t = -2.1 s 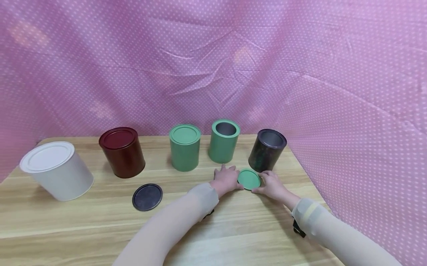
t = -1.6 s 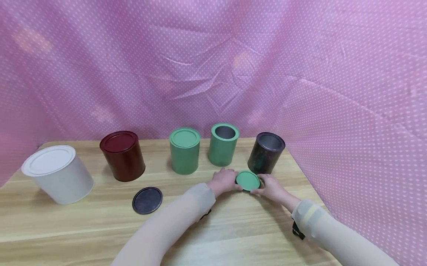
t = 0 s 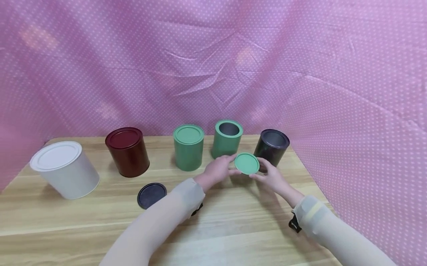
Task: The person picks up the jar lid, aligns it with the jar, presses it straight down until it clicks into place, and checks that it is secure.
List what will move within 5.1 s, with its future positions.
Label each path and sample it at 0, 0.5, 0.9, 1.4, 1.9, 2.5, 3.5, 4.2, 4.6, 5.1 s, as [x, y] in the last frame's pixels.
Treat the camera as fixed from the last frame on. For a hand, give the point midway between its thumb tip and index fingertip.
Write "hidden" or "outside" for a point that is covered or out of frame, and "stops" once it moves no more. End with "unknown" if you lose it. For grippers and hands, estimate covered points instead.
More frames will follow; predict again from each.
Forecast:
green round jar lid: [247, 163] [243, 156] [240, 148] [235, 140] [232, 131] [233, 127] [231, 126] stops
left hand: [236, 162] [233, 154] [229, 147] [224, 139] [222, 131] [222, 127] stops
right hand: [249, 166] [246, 159] [243, 151] [238, 142] [236, 134] [237, 129] [233, 126] stops

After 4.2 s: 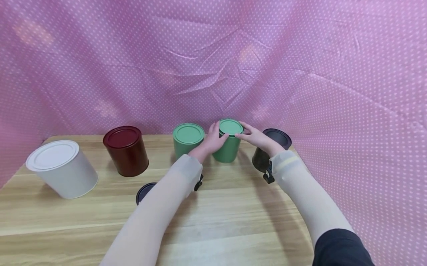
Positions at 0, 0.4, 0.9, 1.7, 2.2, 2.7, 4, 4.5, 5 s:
left hand: [221, 126] [220, 127] [221, 129] [222, 129] [222, 128] [223, 127] [193, 143] [169, 157] [154, 173]
right hand: [234, 128] [234, 128] [235, 130] [234, 129] [233, 129] [236, 127] [220, 137] [201, 154] [184, 176]

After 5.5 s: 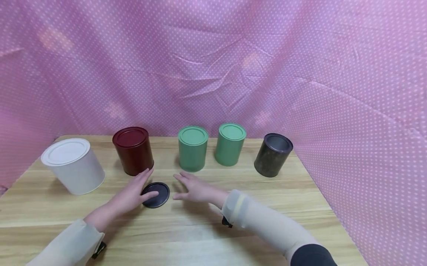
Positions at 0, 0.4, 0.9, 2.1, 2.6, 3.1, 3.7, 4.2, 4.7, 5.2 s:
black round jar lid: [155, 194] [155, 194] [154, 192] [157, 196] [159, 197] [156, 189] [156, 183] [161, 185] [174, 184] [186, 180]
left hand: [154, 180] [150, 188] [148, 191] [148, 197] [149, 198] [149, 191] [150, 185] [154, 185] [163, 184] [174, 180]
right hand: [171, 185] [162, 189] [160, 190] [161, 194] [161, 195] [160, 188] [162, 183] [165, 183] [175, 182] [187, 179]

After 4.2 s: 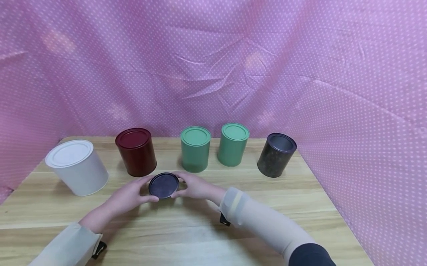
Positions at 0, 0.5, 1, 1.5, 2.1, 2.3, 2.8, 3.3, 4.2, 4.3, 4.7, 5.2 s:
black round jar lid: [163, 185] [174, 184] [187, 180] [199, 173] [214, 164] [222, 161] [239, 157] [253, 146] [268, 132] [269, 132] [274, 133] [277, 135]
left hand: [157, 186] [165, 185] [177, 181] [190, 173] [205, 163] [212, 160] [229, 156] [242, 145] [258, 132] [259, 132] [264, 131] [266, 132]
right hand: [168, 184] [178, 183] [190, 180] [202, 173] [218, 164] [226, 161] [244, 158] [257, 148] [273, 134] [274, 134] [279, 134] [282, 136]

